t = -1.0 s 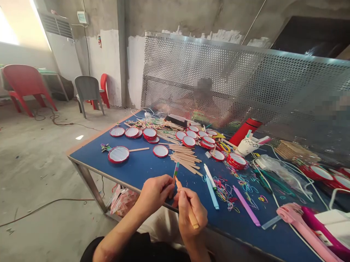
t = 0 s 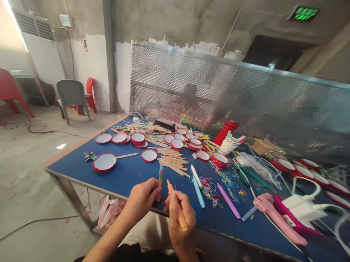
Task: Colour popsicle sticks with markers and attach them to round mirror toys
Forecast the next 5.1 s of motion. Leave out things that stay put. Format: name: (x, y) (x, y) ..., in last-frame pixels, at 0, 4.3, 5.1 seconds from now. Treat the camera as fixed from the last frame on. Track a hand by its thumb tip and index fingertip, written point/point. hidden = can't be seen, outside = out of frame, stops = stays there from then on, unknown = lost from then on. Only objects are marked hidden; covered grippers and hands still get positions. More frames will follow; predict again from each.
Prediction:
colour-striped popsicle stick: (160, 178) (146, 171) hidden
orange marker: (177, 205) (174, 160) (214, 186)
left hand: (159, 187)/(157, 195) (151, 172)/(149, 174) unknown
right hand: (174, 196)/(168, 196) (179, 143)/(178, 147) (243, 125)/(248, 125)

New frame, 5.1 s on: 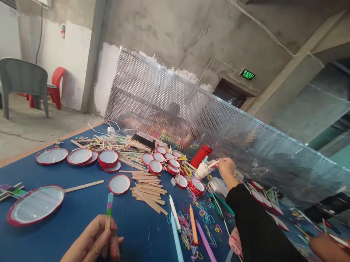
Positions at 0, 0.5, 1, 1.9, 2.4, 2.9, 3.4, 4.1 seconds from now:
colour-striped popsicle stick: hidden hidden hidden (114, 210) (115, 213) (117, 221) (126, 235) (127, 221)
teal marker: hidden hidden (207, 153) (121, 231) (123, 232) (127, 232) (172, 247) outside

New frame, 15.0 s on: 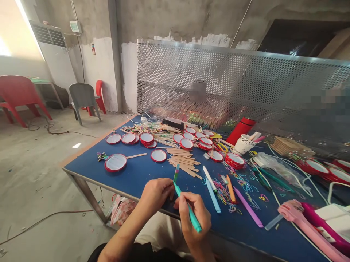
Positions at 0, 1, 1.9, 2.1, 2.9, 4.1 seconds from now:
colour-striped popsicle stick: (176, 176) (173, 179) (173, 177) (173, 177) (174, 177) (179, 185)
teal marker: (187, 207) (207, 189) (225, 186) stops
left hand: (172, 186)/(170, 198) (172, 184)/(169, 194) (172, 184)/(169, 193) (173, 183)/(171, 192) (172, 181)/(172, 190) (175, 199)/(179, 199)
right hand: (183, 197)/(179, 198) (201, 186)/(197, 179) (260, 192)/(248, 179) (256, 197)/(250, 194) (199, 192)/(194, 194) (191, 184)/(182, 175)

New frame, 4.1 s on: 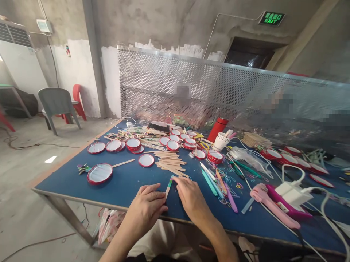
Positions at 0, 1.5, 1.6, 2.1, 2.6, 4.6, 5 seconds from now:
pink hot glue gun: (269, 204) (269, 204) (269, 204) (269, 204) (269, 204) (337, 223) (211, 204)
left hand: (165, 203)/(169, 202) (166, 211)/(172, 199) (165, 210)/(172, 199) (165, 212)/(173, 199) (167, 210)/(170, 193) (168, 208)/(176, 202) (168, 209)/(176, 202)
right hand: (180, 185)/(171, 178) (222, 173)/(220, 180) (222, 174)/(220, 181) (234, 194)/(228, 192) (273, 206)/(261, 204) (293, 212)/(292, 219) (212, 215)/(202, 217)

